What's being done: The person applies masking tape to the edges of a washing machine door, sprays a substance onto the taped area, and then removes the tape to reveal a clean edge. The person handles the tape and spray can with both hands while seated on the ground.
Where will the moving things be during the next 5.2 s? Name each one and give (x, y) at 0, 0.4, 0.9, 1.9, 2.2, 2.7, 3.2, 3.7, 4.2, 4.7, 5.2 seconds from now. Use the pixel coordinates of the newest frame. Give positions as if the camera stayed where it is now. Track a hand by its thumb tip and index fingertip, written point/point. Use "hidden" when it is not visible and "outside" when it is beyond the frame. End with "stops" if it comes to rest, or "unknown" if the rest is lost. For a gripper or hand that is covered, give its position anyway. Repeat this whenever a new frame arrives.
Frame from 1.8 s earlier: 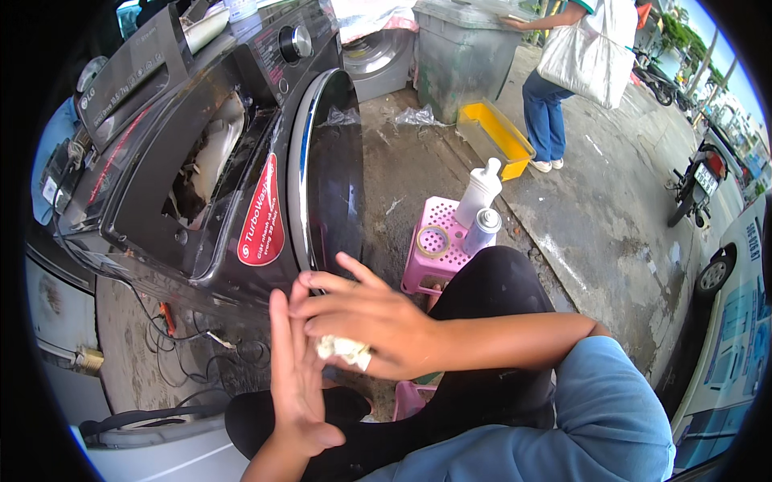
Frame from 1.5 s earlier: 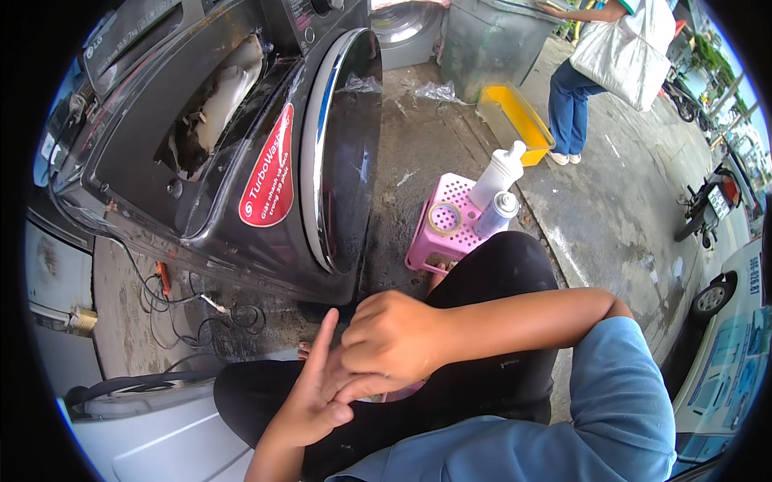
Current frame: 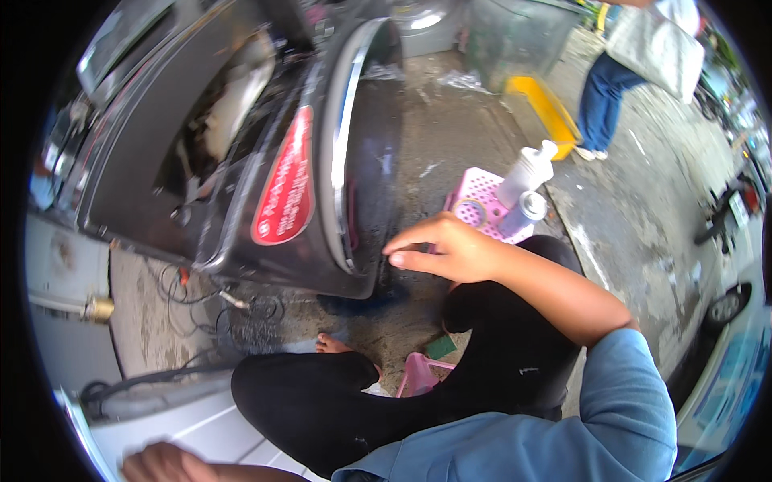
crumpled ball of masking tape: hidden hidden hidden hidden hidden hidden hidden hidden (186, 331) (233, 333) (236, 330)
left hand: outside/(130, 454) (278, 458)/(224, 390) (295, 428)/(255, 350) (284, 435)/(245, 348) (268, 462)/(214, 379) outside/(191, 413) outside/(166, 438) outside/(130, 464) (203, 332)/(107, 318) (264, 326)/(211, 299) (268, 315)/(217, 293)
right hand: (398, 263)/(389, 252) (401, 255)/(394, 244) (400, 248)/(395, 242) (601, 108)/(613, 107) (543, 112)/(541, 109) (451, 199)/(452, 193) (459, 202)/(456, 196) (456, 199)/(453, 192) (314, 198)/(319, 179) (308, 219)/(278, 173) (304, 227)/(280, 162)

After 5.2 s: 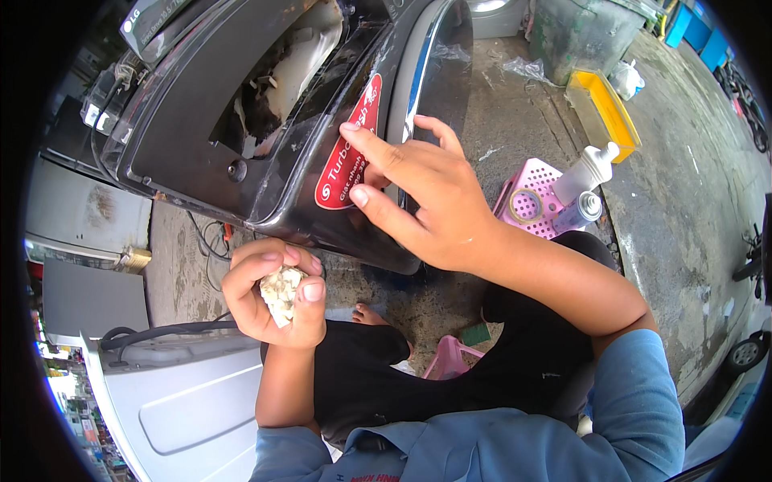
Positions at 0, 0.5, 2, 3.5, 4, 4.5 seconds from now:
crumpled ball of masking tape: (281, 293) (283, 294) (289, 292) (303, 290) stops
left hand: (317, 282)/(266, 254) (319, 283)/(269, 256) (324, 278)/(283, 255) (344, 272)/(303, 251) stops
right hand: (365, 196)/(347, 128) (362, 219)/(352, 166) (367, 185)/(384, 163) (380, 120)/(370, 102) (380, 128)/(367, 111) (381, 121)/(370, 100)

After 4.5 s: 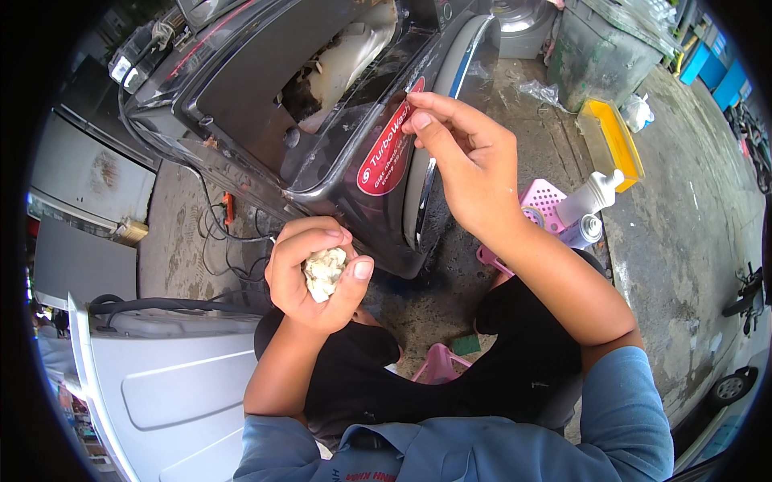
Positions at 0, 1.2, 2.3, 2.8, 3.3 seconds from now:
crumpled ball of masking tape: (324, 272) (328, 270) (327, 273) (329, 277) (355, 291)
left hand: (368, 258)/(333, 232) (371, 258)/(339, 231) (372, 259)/(339, 232) (367, 262)/(348, 244) (339, 274)/(343, 210)
right hand: (419, 120)/(408, 100) (412, 132)/(401, 108) (352, 245)/(386, 217) (384, 239)/(394, 226) (375, 316)/(356, 268)

